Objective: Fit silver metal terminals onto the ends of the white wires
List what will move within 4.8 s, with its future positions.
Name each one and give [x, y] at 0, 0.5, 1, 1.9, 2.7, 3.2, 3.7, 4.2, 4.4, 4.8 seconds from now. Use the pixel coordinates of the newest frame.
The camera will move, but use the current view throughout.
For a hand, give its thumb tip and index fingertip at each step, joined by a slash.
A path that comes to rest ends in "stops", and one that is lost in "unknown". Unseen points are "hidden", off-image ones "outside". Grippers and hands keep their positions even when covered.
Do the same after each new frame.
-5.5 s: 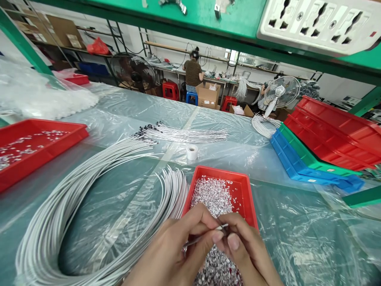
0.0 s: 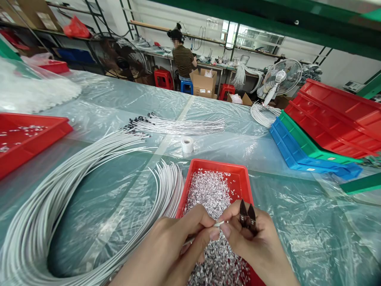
small dark thread snips: [248, 218] [246, 212] [247, 215] [257, 200] [256, 215] [277, 217] [305, 220] [340, 224] [340, 215] [244, 234]
white wire: [217, 226] [217, 221] [216, 219] [210, 221] [214, 231] hidden hidden hidden hidden hidden
white wire: hidden hidden hidden hidden hidden hidden hidden hidden [166, 184] [188, 228]
left hand: [213, 229]/[211, 243] [211, 232]/[215, 250] [211, 232]/[219, 251] [213, 225]/[208, 242] [199, 237]/[199, 247] unknown
right hand: [215, 230]/[220, 229] [217, 223]/[223, 223] [220, 221]/[227, 226] [236, 193]/[246, 214] [229, 220]/[231, 225] unknown

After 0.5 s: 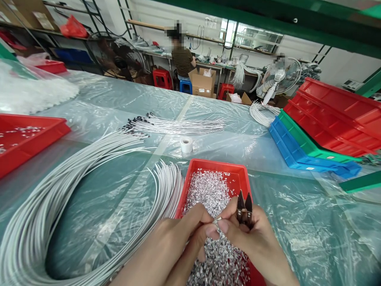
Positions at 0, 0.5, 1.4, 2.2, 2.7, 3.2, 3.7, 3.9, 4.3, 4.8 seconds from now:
small dark thread snips: [245, 212] [246, 215] [256, 200] [255, 216] [277, 218] [304, 220] [340, 224] [340, 215] [243, 235] [253, 245]
white wire: [215, 222] [215, 220] [208, 222] [212, 231] hidden hidden hidden hidden hidden hidden
white wire: hidden hidden hidden hidden hidden hidden hidden [165, 184] [186, 229] [218, 242]
left hand: [209, 233]/[214, 251] [209, 233]/[218, 252] [212, 226]/[206, 243] [197, 238]/[197, 248] unknown
right hand: [215, 223]/[222, 224] [219, 221]/[226, 226] [235, 193]/[245, 214] [228, 220]/[230, 226] unknown

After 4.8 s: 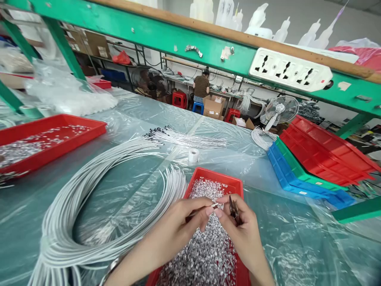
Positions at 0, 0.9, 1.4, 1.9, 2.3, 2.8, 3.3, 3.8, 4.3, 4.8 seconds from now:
small dark thread snips: [234, 211] [235, 213] [235, 211] [219, 208] [217, 207] [216, 206] [217, 209] [237, 210] stops
white wire: [213, 207] [211, 208] [213, 207] [212, 205] [213, 206] [214, 206] [211, 202] [217, 210] [218, 214] [219, 215]
left hand: [214, 206]/[210, 224] [207, 213]/[208, 223] [208, 208]/[208, 224] [208, 206]/[209, 219] [208, 210]/[210, 221] [209, 209]/[209, 222] [207, 207]/[207, 221] [213, 211]/[212, 230] [213, 214]/[215, 232] [215, 216]/[215, 233]
right hand: [217, 208]/[218, 206] [215, 211]/[210, 210] [216, 208]/[213, 208] [217, 207]/[206, 205] [216, 206]/[205, 208] [216, 205]/[207, 203] [216, 208]/[208, 208] [217, 214]/[217, 210] [214, 221]/[222, 216] [213, 220]/[224, 219]

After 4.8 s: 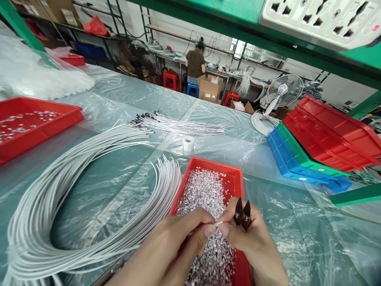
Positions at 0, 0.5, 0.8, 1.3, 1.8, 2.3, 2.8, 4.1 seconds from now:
small dark thread snips: [242, 215] [242, 215] [241, 214] [241, 214] [246, 197] [253, 222] [244, 244] [244, 241]
white wire: [217, 225] [216, 221] [215, 221] [216, 223] [213, 242] [208, 230] [209, 225] [211, 216]
left hand: [212, 228]/[212, 248] [216, 221]/[208, 234] [214, 221]/[207, 236] [214, 219]/[206, 239] [217, 236]/[207, 257] [209, 229]/[209, 245] [203, 228]/[205, 238] [201, 222]/[207, 229]
right hand: [209, 235]/[223, 229] [209, 231]/[223, 228] [206, 232]/[222, 229] [209, 230]/[223, 227] [227, 192]/[226, 202] [225, 217]/[227, 219] [223, 224]/[217, 228] [220, 230]/[219, 239]

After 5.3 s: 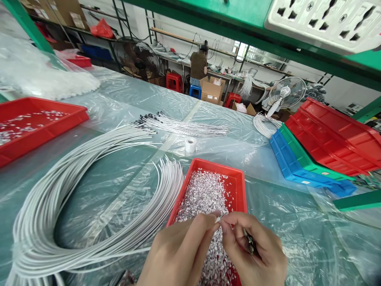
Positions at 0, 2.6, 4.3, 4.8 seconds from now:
small dark thread snips: [250, 241] [220, 222] [254, 248] [250, 244]
right hand: [229, 224]/[225, 228] [221, 223]/[213, 227] [228, 226]/[225, 230] [230, 226]/[225, 230]

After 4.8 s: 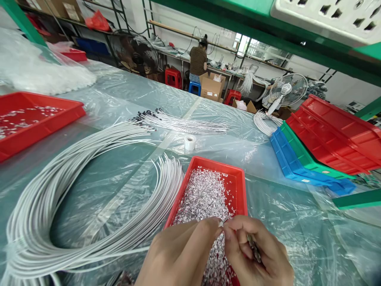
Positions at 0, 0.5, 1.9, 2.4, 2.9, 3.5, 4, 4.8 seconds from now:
small dark thread snips: [254, 248] [252, 226] [251, 234] [249, 229] [249, 222] [249, 223] [228, 220] [230, 223]
white wire: [220, 226] [220, 224] [221, 216] [220, 213] [221, 212] [211, 201] [210, 210] [212, 217]
left hand: [214, 239]/[219, 233] [211, 234]/[219, 225] [213, 244]/[219, 219] [213, 233]/[219, 214] [212, 226]/[221, 212] [209, 206]/[213, 210] [209, 213]/[210, 222] [211, 216]/[212, 229]
right hand: [231, 228]/[227, 232] [225, 223]/[225, 229] [228, 218]/[225, 230] [228, 216]/[226, 229] [227, 214]/[226, 227] [225, 212]/[226, 198] [224, 220]/[226, 198] [224, 227]/[225, 204]

